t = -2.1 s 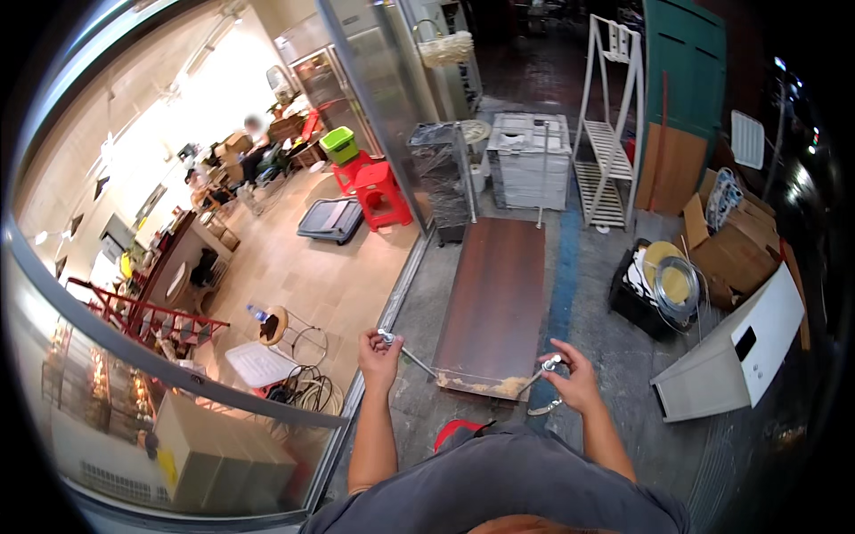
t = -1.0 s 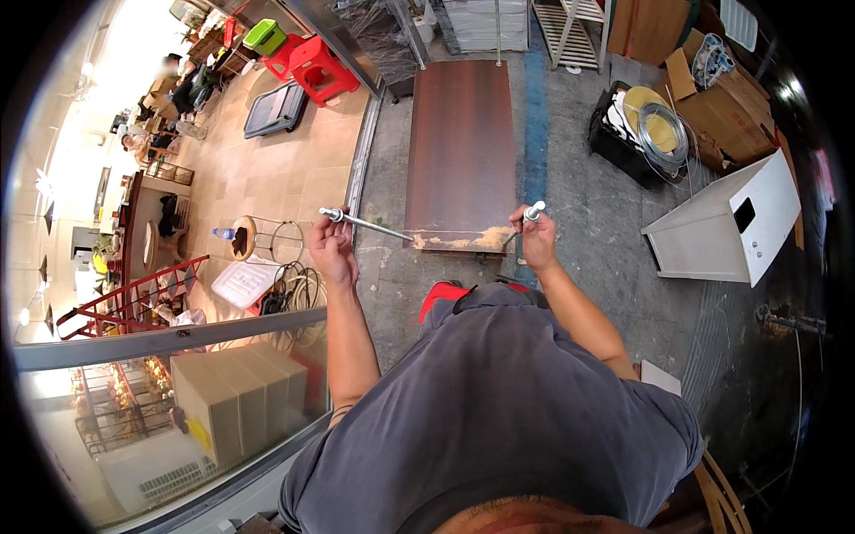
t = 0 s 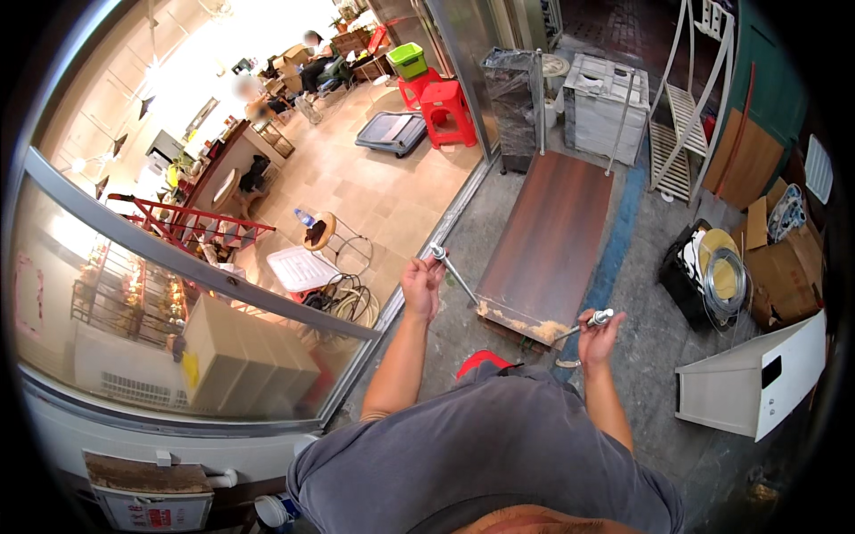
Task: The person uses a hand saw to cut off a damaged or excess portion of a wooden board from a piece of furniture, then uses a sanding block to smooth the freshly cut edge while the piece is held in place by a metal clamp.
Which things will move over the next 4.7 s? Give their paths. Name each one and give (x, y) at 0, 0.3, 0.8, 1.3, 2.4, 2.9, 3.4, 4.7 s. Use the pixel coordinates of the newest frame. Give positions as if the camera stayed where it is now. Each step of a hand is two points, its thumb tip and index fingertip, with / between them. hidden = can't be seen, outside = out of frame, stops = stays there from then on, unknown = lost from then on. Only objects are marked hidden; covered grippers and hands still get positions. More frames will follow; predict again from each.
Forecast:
left hand: (432, 276)/(426, 253) (433, 278)/(432, 255) (434, 276)/(432, 258) (444, 275)/(435, 247) (437, 275)/(432, 251) (439, 276)/(436, 256) (440, 278)/(434, 251) (446, 258)/(441, 235)
right hand: (626, 321)/(590, 316) (623, 323)/(587, 321) (613, 324)/(585, 320) (619, 326)/(589, 328) (625, 312)/(594, 323) (623, 324)/(596, 320) (626, 314)/(598, 319) (603, 325)/(621, 299)

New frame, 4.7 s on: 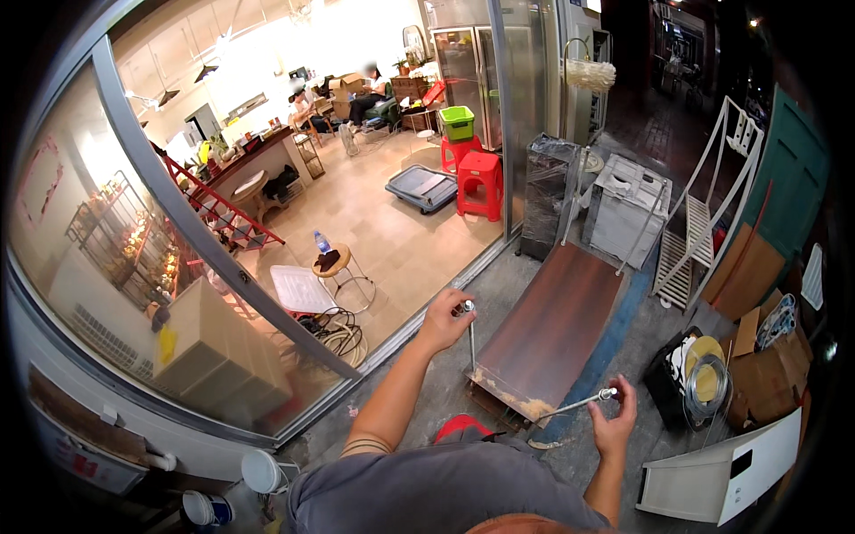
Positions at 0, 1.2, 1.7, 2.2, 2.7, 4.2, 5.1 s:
right hand: (600, 402)/(621, 381) (598, 398)/(603, 392) (603, 401)/(608, 393) (567, 432)/(583, 414) (573, 423)/(589, 413) (594, 407)/(598, 395) (614, 400)/(615, 396)

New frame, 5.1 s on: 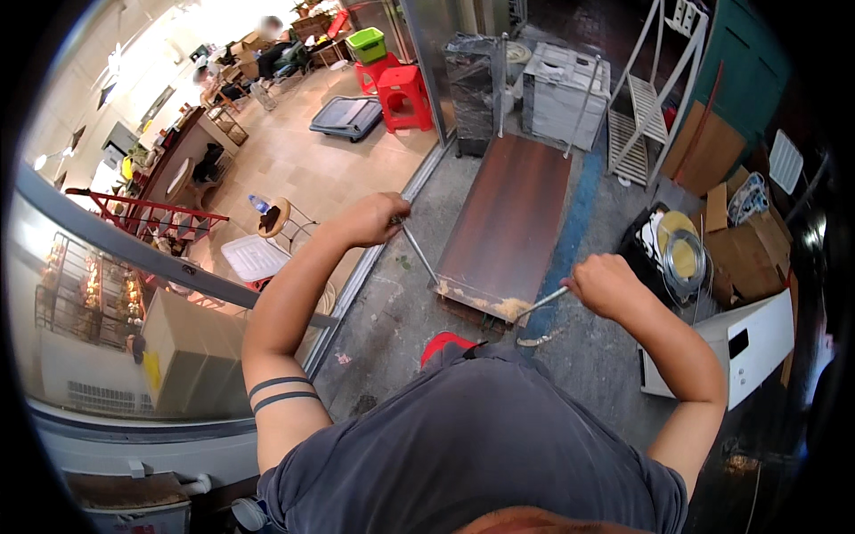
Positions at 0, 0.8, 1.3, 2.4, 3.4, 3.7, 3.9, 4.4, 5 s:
left hand: (405, 227)/(406, 216) (402, 227)/(403, 218) (405, 226)/(394, 215) (397, 220)/(390, 208) (420, 220)/(400, 211) (412, 224)/(391, 220) (417, 229)/(408, 217) (397, 223)/(385, 215) (423, 244)/(426, 252)
right hand: (587, 292)/(586, 287) (574, 301)/(578, 287) (574, 291)/(582, 286) (560, 285)/(564, 281) (577, 296)/(574, 291) (578, 294)/(588, 288) (580, 300)/(581, 290) (569, 292)/(570, 291) (577, 300)/(579, 289)

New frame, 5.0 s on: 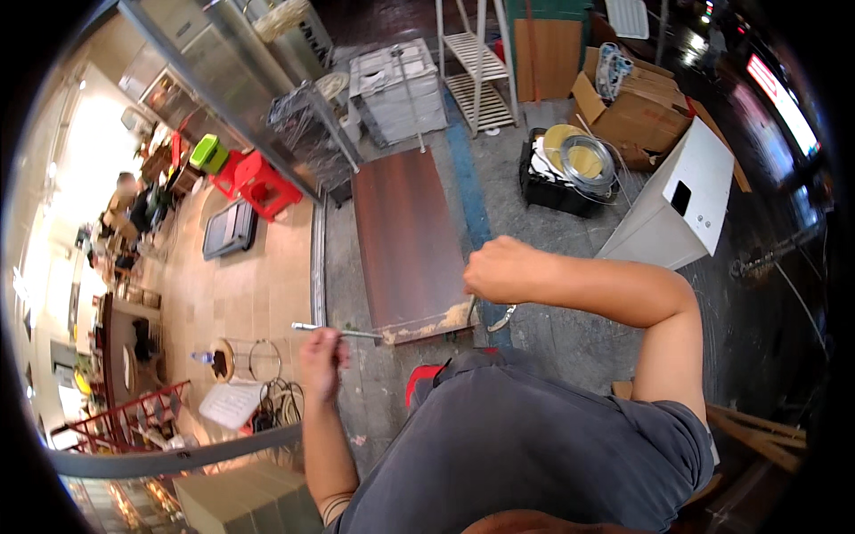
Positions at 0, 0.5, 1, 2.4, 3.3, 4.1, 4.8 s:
small silver metal nut: hidden hidden hidden hidden (446, 372) (651, 257) (705, 213)
left hand: (331, 332)/(339, 336) (422, 357)/(426, 364) (436, 362)/(439, 368) (437, 365)/(438, 370) (455, 378)/(455, 363) (628, 351)/(633, 343) (699, 215)/(698, 212)
right hand: (491, 293)/(487, 281) (490, 283)/(492, 277) (497, 286)/(500, 277) (486, 291)/(486, 283) (477, 356)/(477, 353) (620, 341)/(619, 352) (714, 340)/(704, 342)

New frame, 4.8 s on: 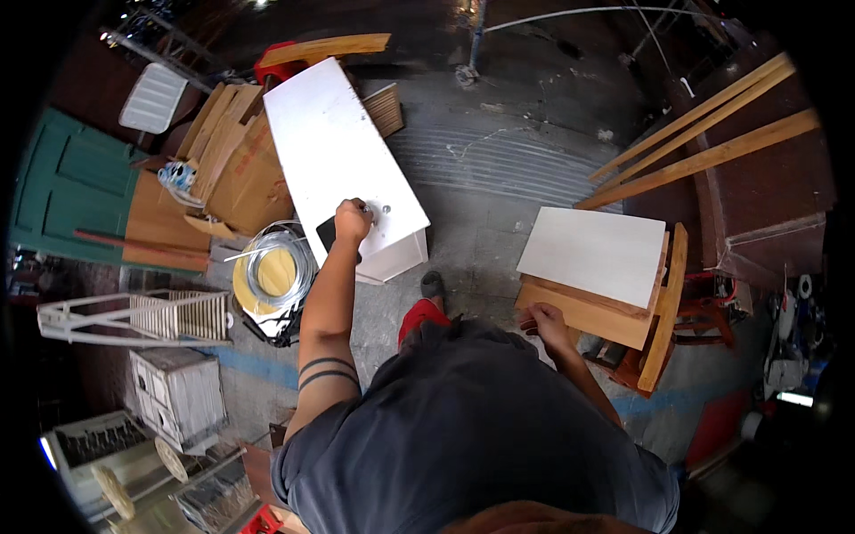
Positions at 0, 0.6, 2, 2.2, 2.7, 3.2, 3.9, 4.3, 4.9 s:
dark brown wooden board: (262, 470) (262, 470) (262, 470) (262, 470) (333, 504) (332, 502) (336, 499) stops
left hand: (368, 213)/(364, 207) (363, 219)/(356, 215) (442, 528)/(443, 523) outside (400, 518)/(408, 512) (402, 515)/(413, 515) (411, 524)/(415, 520) (443, 513)/(446, 510) (402, 511)/(403, 494)
right hand: (531, 302)/(525, 314) (505, 240)/(503, 251) (409, 459)/(418, 459) (403, 451)/(411, 452) (394, 451)/(410, 451) (397, 453)/(413, 454) (398, 453)/(409, 455) (412, 456)/(414, 449) outside

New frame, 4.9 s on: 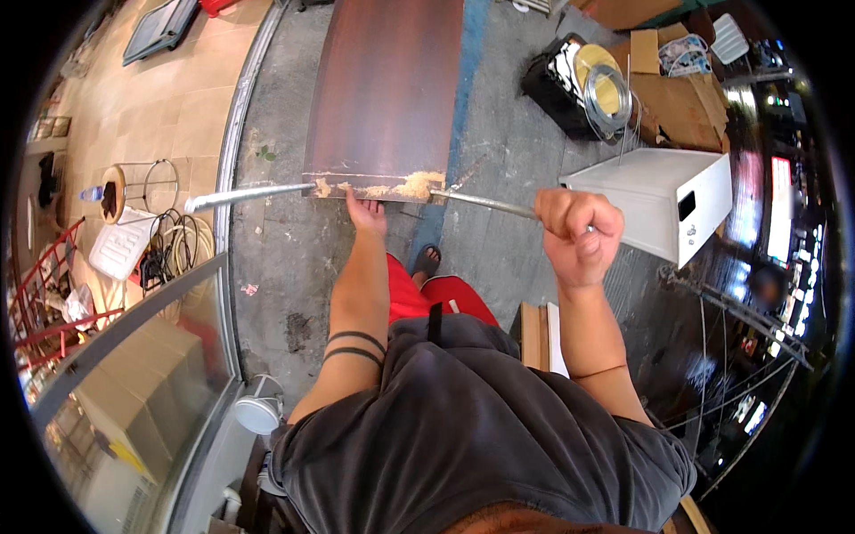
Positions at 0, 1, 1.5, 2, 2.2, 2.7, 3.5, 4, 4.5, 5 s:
left hand: (347, 189)/(361, 188) (323, 183)/(337, 177) (325, 174)/(341, 198) (325, 177)/(339, 195) (323, 220)/(326, 225) (315, 176)/(299, 204) (312, 182)/(297, 207) (319, 174)/(303, 198) (289, 177)/(297, 197) (291, 180)/(294, 203)
right hand: (591, 249)/(573, 241) (472, 206)/(465, 209) (445, 193)/(438, 211) (455, 188)/(442, 208) (455, 188)/(442, 201) (431, 185)/(439, 208) (436, 192)/(442, 213) (445, 194)/(439, 215) (462, 183)/(448, 205) (454, 186)/(442, 207)

